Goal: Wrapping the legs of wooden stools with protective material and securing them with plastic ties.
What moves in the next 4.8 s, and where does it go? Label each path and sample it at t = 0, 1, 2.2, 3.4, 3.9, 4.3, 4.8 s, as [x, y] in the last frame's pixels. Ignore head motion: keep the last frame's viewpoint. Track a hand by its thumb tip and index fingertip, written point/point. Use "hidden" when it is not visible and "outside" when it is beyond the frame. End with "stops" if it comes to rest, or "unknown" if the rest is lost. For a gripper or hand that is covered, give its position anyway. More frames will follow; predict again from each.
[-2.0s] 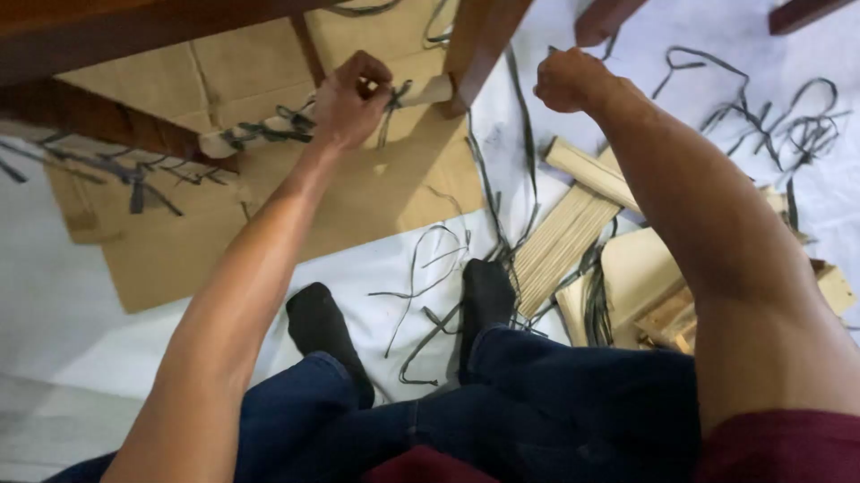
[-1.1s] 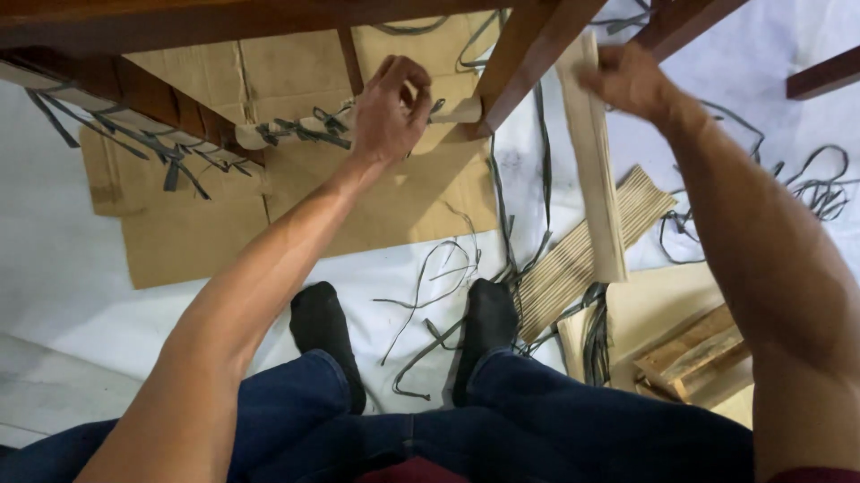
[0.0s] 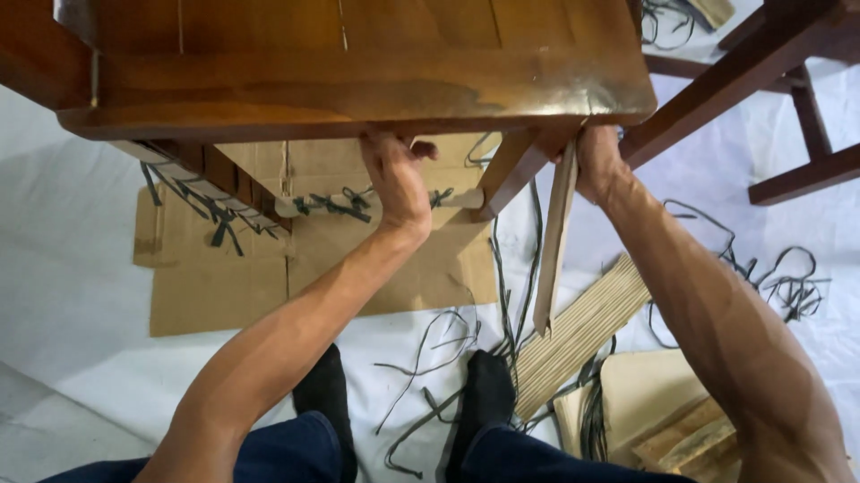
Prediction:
folded cardboard strip: [555, 239] [501, 262] [547, 251] [539, 270] [533, 259] [509, 243] [509, 240]
brown wooden stool: [356, 81] [339, 110] [505, 130] stops
left hand: [394, 127]/[390, 114] [326, 151]/[313, 131] [510, 278]/[498, 241] [513, 243]/[500, 226] [500, 238]/[499, 226] [479, 215]/[461, 208] [485, 221]/[464, 197]
right hand: [586, 87]/[553, 112] [547, 187]/[529, 186] [535, 198]/[548, 195] [501, 247]/[510, 224] [496, 247]/[513, 225] [507, 215]/[522, 196] [503, 210]/[519, 197]

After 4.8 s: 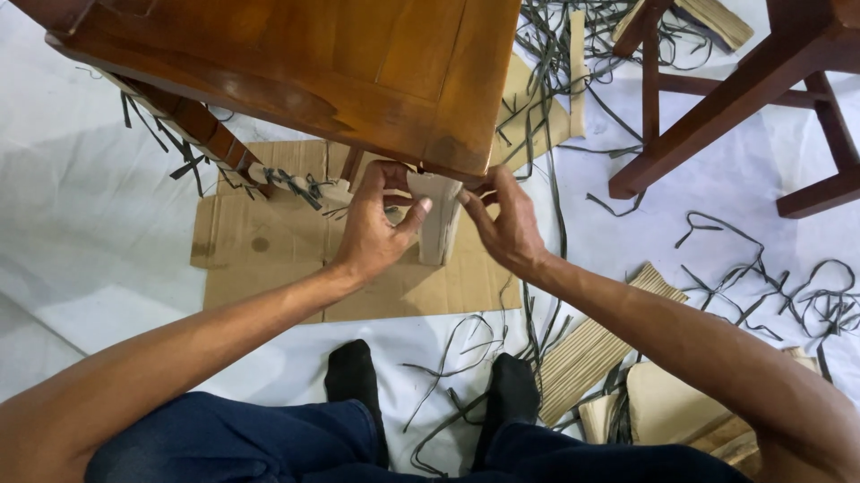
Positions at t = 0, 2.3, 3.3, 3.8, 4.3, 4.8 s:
folded cardboard strip: [439, 216] [378, 258] hidden hidden [406, 230] [402, 232]
black plastic tie: hidden [487, 281] [496, 223] [554, 203] [464, 248] [385, 311]
left hand: [428, 201]/[410, 177] [452, 196]/[438, 195] unknown
right hand: [460, 197]/[481, 186] [543, 346]/[525, 328] [543, 197]/[547, 210] [609, 169]/[611, 169] [522, 152]/[519, 155] [490, 162]/[481, 160]

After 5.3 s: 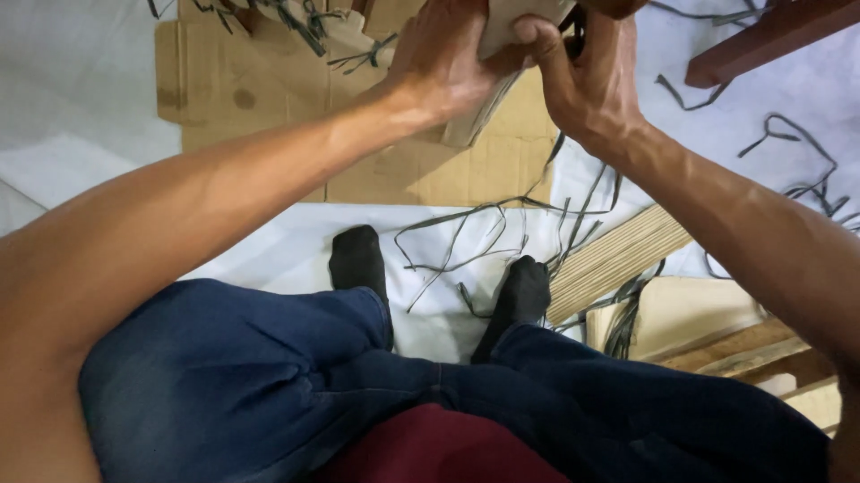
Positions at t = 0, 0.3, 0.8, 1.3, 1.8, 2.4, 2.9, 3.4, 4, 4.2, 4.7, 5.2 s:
folded cardboard strip: [494, 67] [532, 31] [564, 27] outside stops
black plastic tie: [556, 145] [652, 70] [649, 36] outside outside outside outside [649, 31] [655, 8] outside outside [612, 9]
left hand: [533, 59]/[503, 0] [534, 72]/outside outside outside outside [457, 67]/[462, 58] [481, 101]/[510, 59] [482, 121]/[491, 95] [524, 134]/[521, 118] [537, 130]/[534, 109] [511, 61]/[529, 34] [496, 87]/[494, 67]
right hand: [527, 33]/[540, 12] [587, 11]/[549, 13] outside outside [535, 38]/outside [538, 58]/[562, 55] [560, 92]/[545, 76] [541, 96]/[540, 77] [528, 91]/[527, 72] [526, 99]/[524, 73] [515, 92]/[519, 74] [517, 93]/[535, 78]

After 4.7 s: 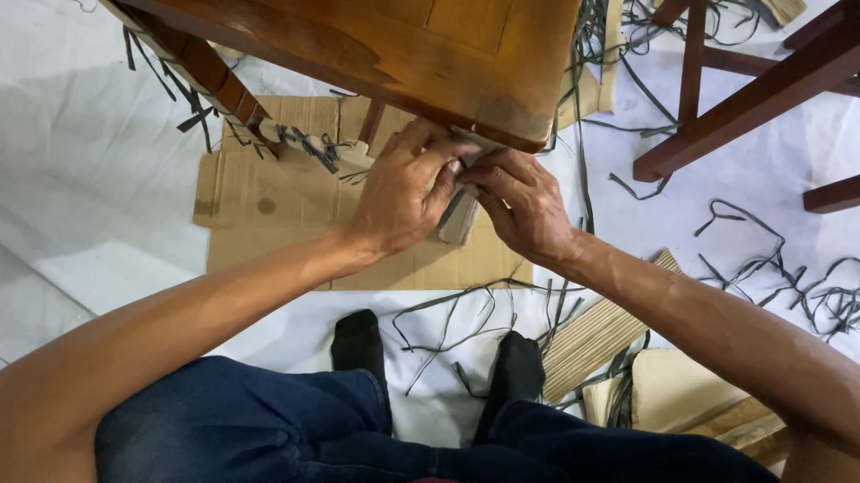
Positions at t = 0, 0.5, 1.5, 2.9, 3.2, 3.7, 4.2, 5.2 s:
black plastic tie: [460, 181] [460, 178] [462, 175] [471, 146] [471, 145] [468, 146] [464, 148] [471, 154]
left hand: [458, 169]/[470, 149] [454, 185]/[451, 170] [455, 167]/[454, 169] [437, 124]/[434, 119] [438, 127]/[435, 113] [442, 127]/[446, 133] [451, 148]/[448, 144] [456, 146]/[459, 166]
right hand: [469, 188]/[468, 176] [473, 187]/[484, 176] [468, 191]/[486, 184] [478, 158]/[466, 175] [482, 156]/[467, 171] [485, 152]/[475, 166] [474, 156]/[455, 166] [459, 163]/[441, 179]

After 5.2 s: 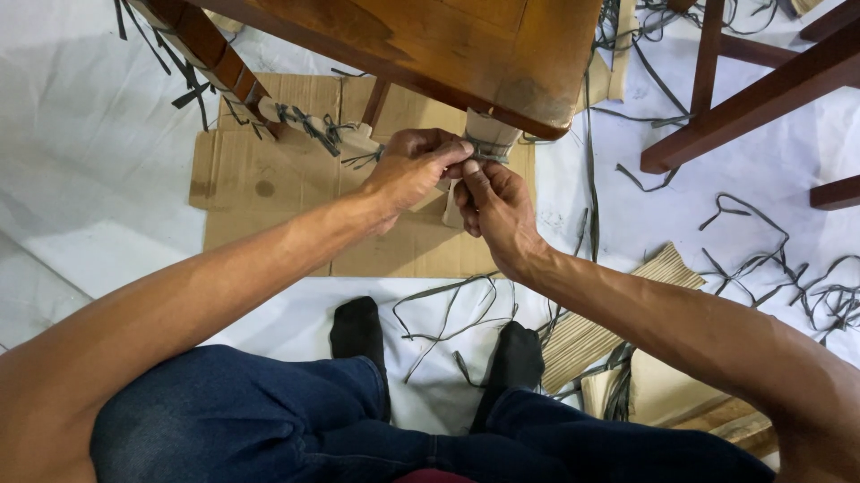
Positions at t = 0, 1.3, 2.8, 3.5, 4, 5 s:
left hand: [468, 145]/[470, 167] [468, 150]/[461, 159] [464, 151]/[455, 143] [468, 156]/[456, 151] [457, 131]/[448, 127] [471, 146]/[460, 138]
right hand: [469, 163]/[450, 179] [477, 164]/[465, 174] [475, 158]/[465, 162] [475, 161]/[466, 168] [490, 164]/[483, 180] [478, 182]/[476, 194]

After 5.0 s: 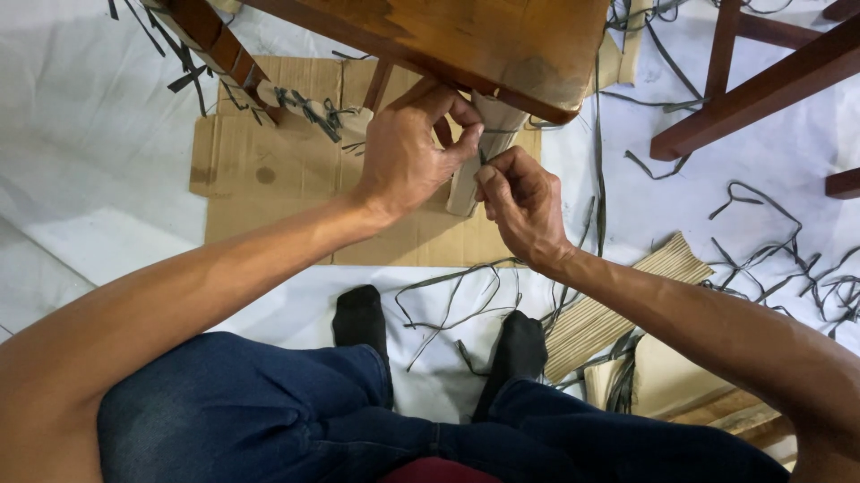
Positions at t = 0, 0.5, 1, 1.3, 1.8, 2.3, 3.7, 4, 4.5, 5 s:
black plastic tie: [586, 228] [586, 228] [586, 228] [586, 228] [591, 256] [577, 220] [472, 97] [470, 113] [514, 193] [493, 207]
left hand: [482, 131]/[470, 123] [446, 138]/[440, 122] [427, 210]/[421, 190] [428, 226]/[424, 204] [407, 238]/[405, 216] [407, 240]/[404, 221] [449, 98]/[453, 104] [431, 128]/[432, 134] [452, 174]/[446, 169] [463, 203]/[463, 191]
right hand: [488, 169]/[485, 182] [485, 178]/[484, 186] [550, 226]/[555, 221] [560, 224]/[559, 221] [556, 289]/[572, 315] [562, 215]/[563, 228] [545, 88]/[542, 83] [572, 140]/[561, 139] [520, 190]/[511, 179] [505, 188]/[502, 174]

